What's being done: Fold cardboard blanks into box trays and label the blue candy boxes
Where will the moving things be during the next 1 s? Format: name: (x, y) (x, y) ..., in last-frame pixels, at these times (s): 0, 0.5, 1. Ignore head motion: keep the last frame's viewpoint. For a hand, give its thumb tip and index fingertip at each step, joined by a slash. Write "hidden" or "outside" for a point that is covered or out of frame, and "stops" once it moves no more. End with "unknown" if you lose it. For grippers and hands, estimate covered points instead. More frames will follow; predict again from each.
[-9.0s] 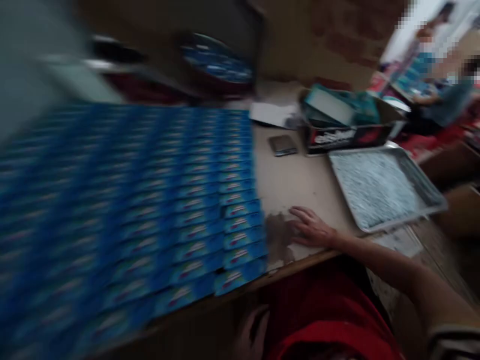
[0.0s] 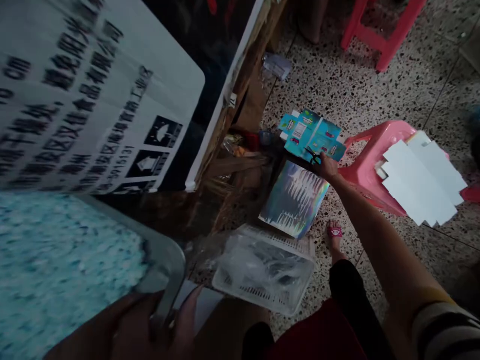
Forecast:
black scissors: (314, 156) (312, 156) (322, 209)
right hand: (315, 164)/(319, 158) (312, 157)/(316, 150) (317, 211)/(318, 202)

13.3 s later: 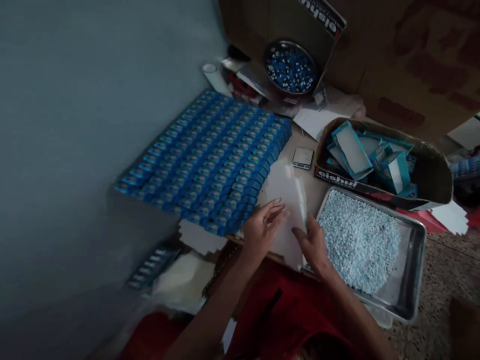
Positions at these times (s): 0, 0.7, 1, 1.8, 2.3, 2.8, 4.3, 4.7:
stack of blue-and-white cardboard blanks: (286, 210) (275, 228) (272, 224) (276, 214) stops
single blue-and-white cardboard blank: hidden hidden hidden (246, 264) (262, 263) (268, 259) (269, 263) (305, 219)
left hand: (283, 210)/(277, 200) (272, 216)/(276, 189) (268, 211)/(276, 187) (237, 246)/(247, 232) (260, 234)/(270, 223) (273, 223)/(274, 216) (270, 231)/(280, 218) (247, 256)/(249, 242)
right hand: (294, 229)/(293, 215) (289, 249)/(293, 247) (294, 218)/(300, 202) (284, 256)/(294, 247) (290, 237)/(290, 233) (290, 230)/(294, 223) (286, 230)/(286, 226) (313, 246)/(321, 252)

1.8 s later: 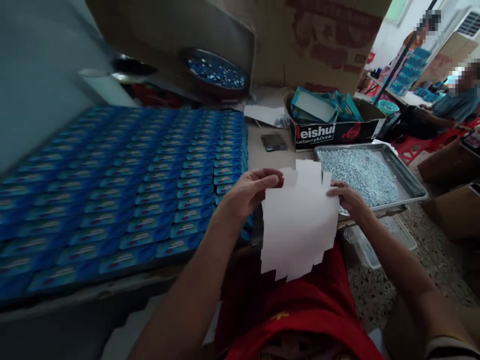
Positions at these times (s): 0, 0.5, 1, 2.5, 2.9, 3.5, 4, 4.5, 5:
single blue-and-white cardboard blank: (299, 224) (308, 228) (309, 224) (312, 229) (316, 168) (295, 200) (308, 232) (307, 224) (306, 229)
left hand: (285, 183)/(281, 177) (288, 199)/(288, 187) (292, 184)/(287, 182) (293, 196)/(293, 182) (298, 202)/(287, 193) (279, 189)/(279, 179) unknown
right hand: (326, 193)/(327, 187) (315, 187)/(312, 188) (309, 188)/(307, 184) (304, 197)/(301, 196) (339, 178)/(347, 182) (308, 184)/(300, 179) (323, 211)/(312, 203) (312, 206)/(307, 185) (307, 200)/(303, 195)

